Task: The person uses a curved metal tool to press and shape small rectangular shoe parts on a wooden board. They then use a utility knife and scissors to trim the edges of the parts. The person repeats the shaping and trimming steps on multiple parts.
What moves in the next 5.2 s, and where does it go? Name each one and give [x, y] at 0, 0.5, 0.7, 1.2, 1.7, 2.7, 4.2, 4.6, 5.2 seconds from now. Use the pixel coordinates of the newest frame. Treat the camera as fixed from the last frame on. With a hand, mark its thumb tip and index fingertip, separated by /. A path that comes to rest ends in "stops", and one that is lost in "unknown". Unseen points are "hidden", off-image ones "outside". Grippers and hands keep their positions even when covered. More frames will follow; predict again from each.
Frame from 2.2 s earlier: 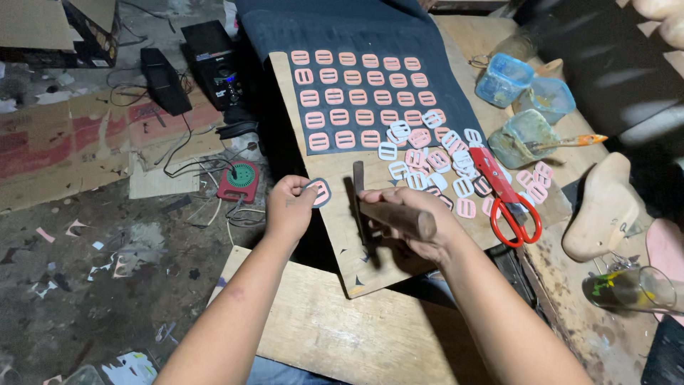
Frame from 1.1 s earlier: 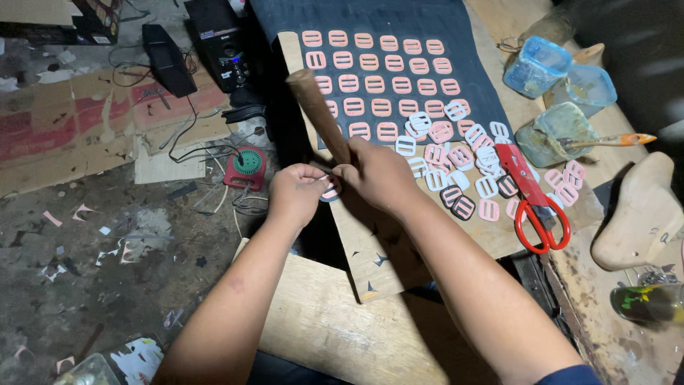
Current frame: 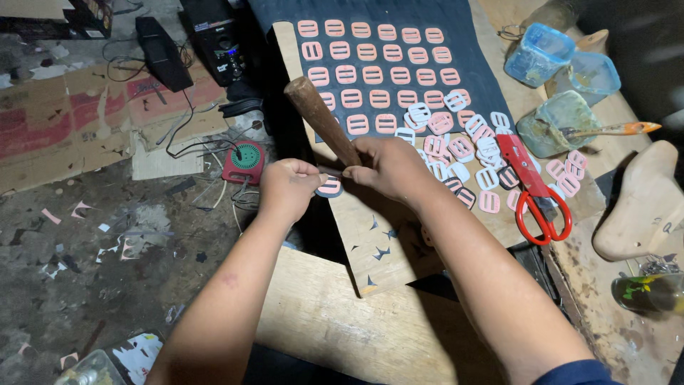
right hand: [344, 176]/[351, 157] [336, 170]/[339, 151] [340, 173]/[344, 151] [343, 173]/[346, 152] [344, 174]/[352, 155] [337, 173]/[345, 157] [347, 178]/[352, 159] stops

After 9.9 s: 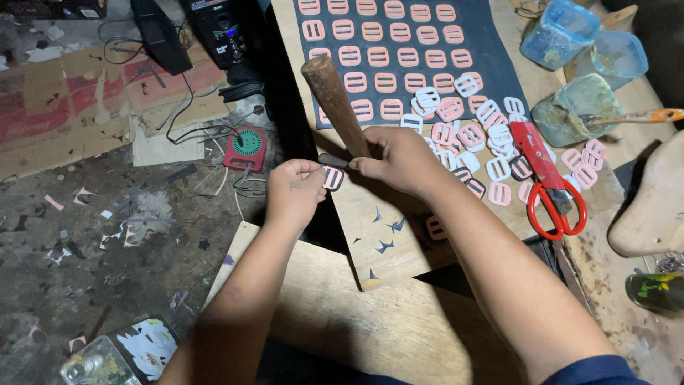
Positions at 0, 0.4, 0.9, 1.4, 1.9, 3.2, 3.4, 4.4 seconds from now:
wooden-handled hammer with curved metal head: [344, 119] [335, 126] [341, 126] [338, 122] [343, 121] [397, 156] [428, 217] [434, 259]
pink buckle with dark fabric backing: [332, 178] [332, 179] [335, 180] [334, 179] [335, 180] [344, 192] [353, 196] [353, 215]
left hand: [329, 164]/[328, 164] [324, 169]/[327, 169] [323, 167]/[323, 167] [330, 168]/[328, 169] [333, 176]/[328, 170] [336, 186]/[331, 183] [349, 188]/[346, 183] outside
right hand: [353, 168]/[352, 150] [354, 173]/[358, 154] [360, 172]/[366, 157] [358, 169]/[360, 152] [357, 169]/[360, 154] [379, 190]/[387, 183] [402, 247]/[407, 241] [405, 280]/[421, 283]

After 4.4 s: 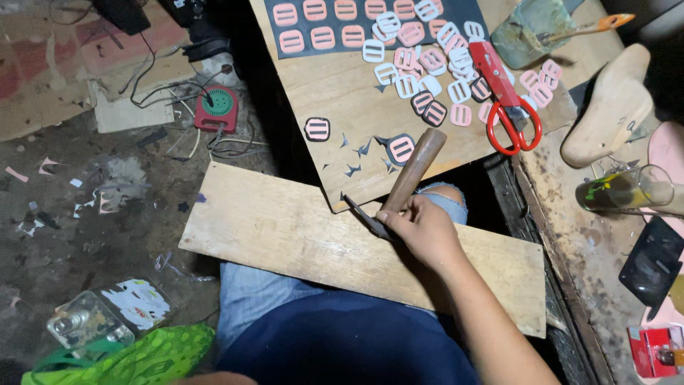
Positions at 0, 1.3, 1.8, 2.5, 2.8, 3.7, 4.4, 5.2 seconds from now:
wooden-handled hammer with curved metal head: [404, 188] [395, 190] [395, 190] [395, 190] [406, 186] [486, 254] [456, 248] [457, 250]
pink buckle with dark fabric backing: [317, 129] [317, 129] [317, 129] [317, 129] [317, 131] [387, 234] [387, 238] [387, 240]
left hand: [341, 375]/[317, 345] [252, 369]/[221, 352] [196, 341]/[161, 326] [318, 172]/[314, 154] [318, 146]/[307, 114] [389, 247]/[385, 221] [389, 244]/[382, 226] [390, 247]/[379, 230]

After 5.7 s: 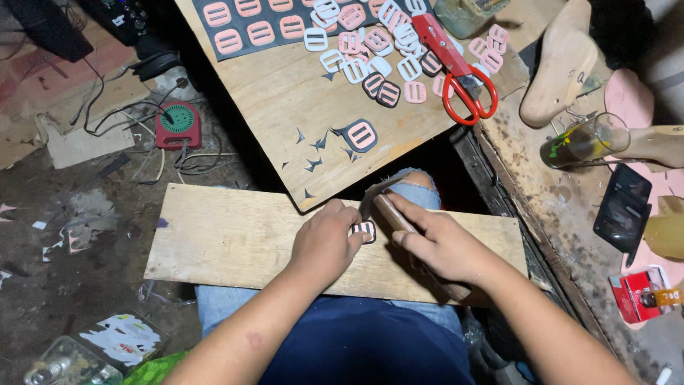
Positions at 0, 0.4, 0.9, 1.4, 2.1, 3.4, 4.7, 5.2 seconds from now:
wooden-handled hammer with curved metal head: [406, 231] [403, 228] [397, 242] [400, 244] [423, 257] [415, 255] [418, 246] [412, 260]
left hand: [367, 238]/[358, 225] [368, 237]/[354, 226] [364, 238]/[342, 222] [362, 237]/[343, 217] [359, 243]/[357, 235] [373, 245]/[359, 228] [363, 241]/[364, 219] [374, 249]/[366, 220]
right hand: [401, 236]/[391, 195] [400, 243]/[393, 203] [392, 249]/[384, 213] [392, 247]/[388, 226] [412, 253]/[419, 212] [398, 255]/[405, 218] [412, 263]/[415, 228] [402, 274]/[405, 254]

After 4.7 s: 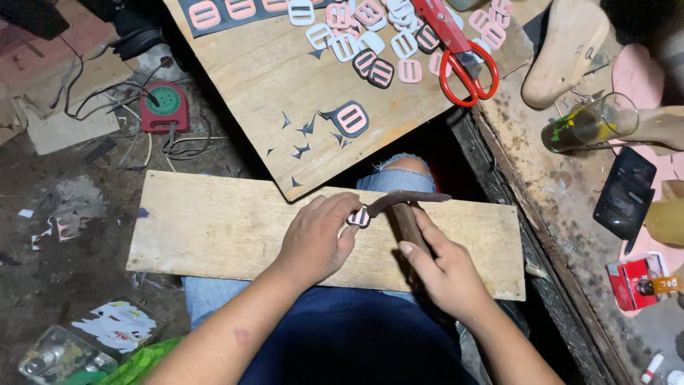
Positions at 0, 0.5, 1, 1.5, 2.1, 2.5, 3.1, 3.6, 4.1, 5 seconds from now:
wooden-handled hammer with curved metal head: [411, 235] [404, 254] [420, 264] [418, 231] [411, 227] [404, 227] [356, 157] [338, 111] [189, 33] [218, 40]
pink buckle with dark fabric backing: [359, 216] [359, 217] [359, 217] [356, 217] [391, 51] stops
pink buckle with wide dark fabric border: [351, 119] [351, 119] [351, 119] [351, 119] [351, 119] [352, 118] [239, 102] [229, 91] [230, 90] [232, 98]
left hand: [355, 229]/[356, 207] [367, 238]/[359, 208] [361, 234]/[359, 211] [358, 230]/[362, 193] [369, 83]/[356, 47] [357, 139]/[352, 113] [248, 105]/[243, 100] [242, 86]/[240, 84] [238, 91]/[231, 91] [237, 93]/[237, 94]
right hand: [406, 251]/[409, 215] [396, 263]/[398, 242] [405, 269]/[408, 251] [412, 227]/[406, 215] [403, 227]/[403, 212] [397, 230]/[399, 208] [406, 141]/[358, 142] [325, 139]/[332, 131] [235, 76]/[230, 40] [260, 89]/[256, 53]

